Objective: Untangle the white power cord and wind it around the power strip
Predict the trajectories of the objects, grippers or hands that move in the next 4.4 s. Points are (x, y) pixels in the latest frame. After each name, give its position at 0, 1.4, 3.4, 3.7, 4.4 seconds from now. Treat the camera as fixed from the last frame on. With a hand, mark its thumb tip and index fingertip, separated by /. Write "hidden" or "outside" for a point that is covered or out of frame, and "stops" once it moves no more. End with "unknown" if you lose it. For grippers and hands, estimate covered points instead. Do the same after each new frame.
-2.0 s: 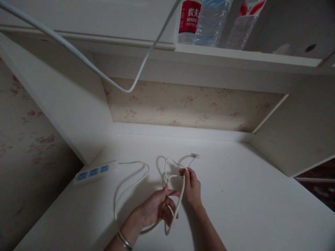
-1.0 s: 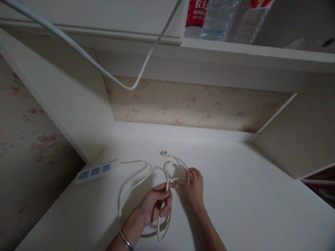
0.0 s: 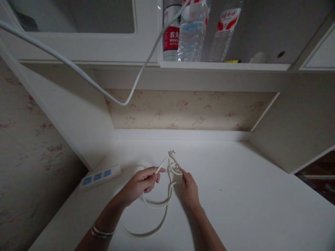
white power strip with blue sockets: (98, 178) (98, 178) (98, 178) (98, 178) (100, 190)
white power cord with plug: (165, 187) (157, 188) (179, 176) (179, 174) (170, 176)
left hand: (158, 176)/(164, 171) (129, 191)/(134, 197) (168, 210)/(177, 208) (128, 184)/(131, 178) (115, 188)/(114, 177)
right hand: (184, 177)/(180, 169) (179, 165)/(178, 167) unknown

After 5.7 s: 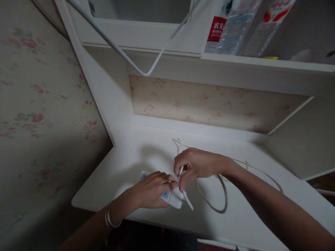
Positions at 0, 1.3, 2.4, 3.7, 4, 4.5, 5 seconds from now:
white power strip with blue sockets: (161, 190) (161, 193) (156, 184) (167, 202) (172, 204) (172, 193) (168, 186)
white power cord with plug: (202, 176) (194, 181) (193, 174) (201, 177) (202, 180) (200, 177) (200, 174)
left hand: (171, 203)/(180, 192) (165, 202)/(172, 183) (169, 198)/(165, 167) (176, 213)/(181, 199) (174, 215)/(185, 195) (175, 203)/(181, 182) (169, 194)/(177, 171)
right hand: (178, 188)/(178, 180) (177, 170)/(169, 170) (170, 191)/(173, 192) (186, 189)/(191, 187) (188, 172)/(192, 177) (182, 174)/(185, 178) (178, 187)/(180, 188)

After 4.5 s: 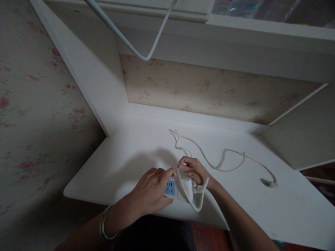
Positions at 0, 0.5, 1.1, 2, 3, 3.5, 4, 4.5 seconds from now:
white power strip with blue sockets: (165, 187) (160, 181) (156, 178) (149, 182) (171, 196) (168, 176) (163, 162) (158, 154)
white power cord with plug: (196, 169) (196, 166) (197, 165) (201, 173) (214, 183) (206, 170) stops
left hand: (168, 195)/(176, 174) (162, 187)/(172, 164) (160, 187)/(168, 163) (155, 199)/(164, 173) (179, 220)/(181, 191) (172, 190)/(178, 163) (170, 171)/(171, 153) (162, 159)/(165, 146)
right hand: (177, 166)/(180, 170) (172, 179)/(174, 180) (202, 168)/(199, 156) (192, 191)/(188, 189) (209, 220)/(191, 199) (175, 168)/(173, 163) unknown

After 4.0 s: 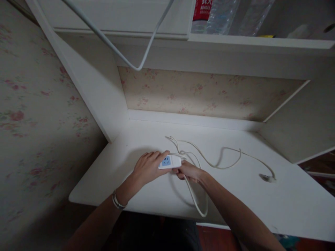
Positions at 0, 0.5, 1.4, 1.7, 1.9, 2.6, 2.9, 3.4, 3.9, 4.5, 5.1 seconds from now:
white power strip with blue sockets: (162, 162) (157, 155) (173, 186) (164, 165) (164, 164) (164, 170) (168, 175) (175, 183) (164, 148) (168, 167) (169, 178)
white power cord with plug: (202, 166) (202, 165) (202, 170) (197, 164) (197, 167) (197, 158) (193, 161) (194, 166) (196, 153) (195, 169) (187, 176)
left hand: (169, 170)/(169, 154) (161, 160)/(163, 147) (178, 194)/(180, 174) (167, 171)/(169, 156) (166, 169)/(170, 154) (163, 172)/(173, 163) (169, 178)/(174, 171) (174, 189)/(182, 172) (167, 153)/(167, 137) (168, 172)/(173, 160) (169, 194)/(176, 164)

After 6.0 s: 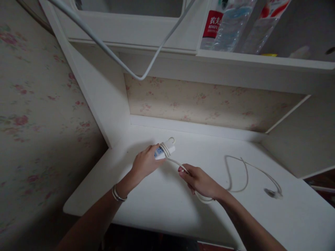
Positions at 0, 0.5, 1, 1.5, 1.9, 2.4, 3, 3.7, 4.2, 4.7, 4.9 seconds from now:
white power strip with blue sockets: (158, 153) (167, 178) (177, 196) (172, 165) (160, 151) (169, 172) (172, 162) (166, 161) (175, 187) (175, 168) (163, 150)
white power cord with plug: (186, 172) (183, 176) (189, 192) (185, 164) (177, 162) (182, 169) (182, 161) (176, 163) (188, 188) (185, 168) (172, 151)
left hand: (163, 158)/(160, 146) (168, 183)/(174, 172) (177, 207)/(181, 187) (176, 176)/(176, 158) (160, 156)/(162, 147) (170, 176)/(171, 168) (176, 170)/(174, 157) (165, 165)/(167, 158) (172, 191)/(178, 180) (171, 173)/(175, 159) (161, 155)/(162, 147)
right hand: (181, 174)/(181, 178) (185, 167)/(186, 170) (178, 172)/(180, 170) (174, 173)/(175, 180) (181, 172)/(183, 174) (181, 171)/(189, 165) (177, 170)/(176, 176) (182, 185)/(183, 187) (182, 181)/(192, 175) (179, 162)/(181, 176) (179, 176)/(181, 188)

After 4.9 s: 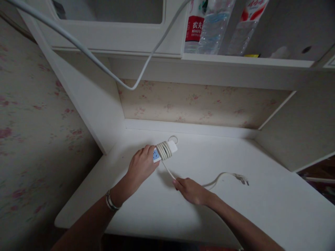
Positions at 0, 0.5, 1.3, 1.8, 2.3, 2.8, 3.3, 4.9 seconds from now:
white power strip with blue sockets: (157, 153) (166, 170) (167, 160) (165, 162) (165, 167) (174, 187) (173, 169) (185, 190)
white power cord with plug: (166, 153) (174, 168) (177, 159) (174, 160) (174, 166) (186, 187) hidden (196, 188)
left hand: (155, 159)/(156, 151) (164, 173)/(166, 167) (166, 165)/(166, 151) (166, 170)/(166, 158) (161, 174)/(167, 166) (170, 194)/(177, 179) (169, 180)/(174, 166) (183, 197)/(186, 175)
right hand: (174, 179)/(177, 191) (175, 172)/(181, 170) (174, 178)/(176, 181) (182, 188)/(187, 191) (185, 183)/(192, 185) (187, 178)/(192, 170) unknown

